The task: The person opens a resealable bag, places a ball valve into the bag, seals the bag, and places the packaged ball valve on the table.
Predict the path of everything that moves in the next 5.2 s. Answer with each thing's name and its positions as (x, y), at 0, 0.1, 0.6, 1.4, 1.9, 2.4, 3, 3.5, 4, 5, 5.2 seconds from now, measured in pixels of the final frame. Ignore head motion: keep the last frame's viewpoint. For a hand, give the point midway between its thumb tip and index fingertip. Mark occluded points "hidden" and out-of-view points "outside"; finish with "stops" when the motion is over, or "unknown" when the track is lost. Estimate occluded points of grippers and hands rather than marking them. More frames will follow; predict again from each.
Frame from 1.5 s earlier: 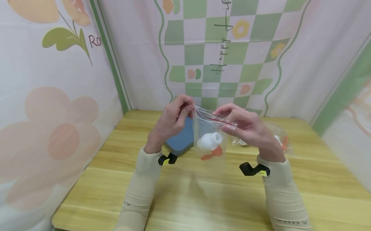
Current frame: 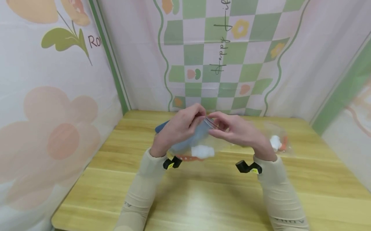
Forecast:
clear resealable bag with white and orange ball valve: (198, 141) (200, 142) (206, 144) (204, 145) (207, 146) (206, 145) (208, 146) (210, 147) (209, 147) (206, 145) (205, 144)
left hand: (212, 118) (213, 119) (215, 122) (216, 126) (219, 128) (217, 128) (220, 130) (221, 129) (221, 129) (219, 127) (218, 125)
right hand: (217, 128) (218, 129) (223, 130) stops

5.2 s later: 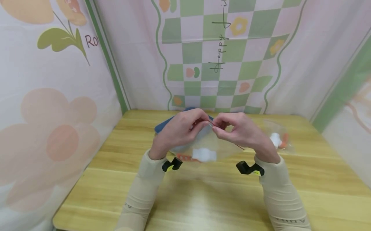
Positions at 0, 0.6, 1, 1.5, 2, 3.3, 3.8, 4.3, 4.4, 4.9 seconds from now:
clear resealable bag with white and orange ball valve: (203, 144) (202, 142) (200, 141) (198, 141) stops
left hand: (216, 125) (212, 122) (209, 120) (208, 120) (208, 119) (204, 118) (205, 120) (203, 117) (202, 117) (200, 117)

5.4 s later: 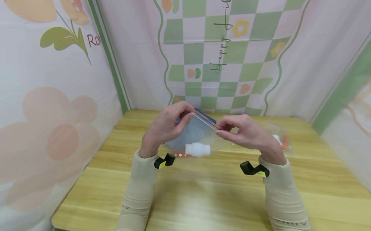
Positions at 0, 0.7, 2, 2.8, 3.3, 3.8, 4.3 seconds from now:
clear resealable bag with white and orange ball valve: (199, 139) (197, 137) (193, 134) (193, 133) (200, 130) (219, 139) hidden
left hand: (202, 117) (198, 115) (189, 107) (188, 107) (190, 107) (206, 120) unknown
right hand: (225, 135) (225, 136) (230, 136) (232, 136) (237, 127) (243, 119) unknown

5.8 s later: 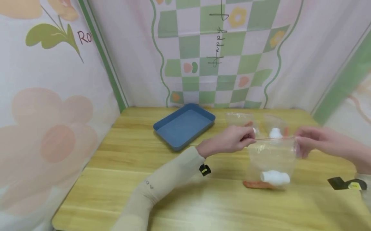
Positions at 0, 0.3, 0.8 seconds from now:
left hand: (261, 142) (257, 130) unknown
right hand: (304, 143) (293, 134) unknown

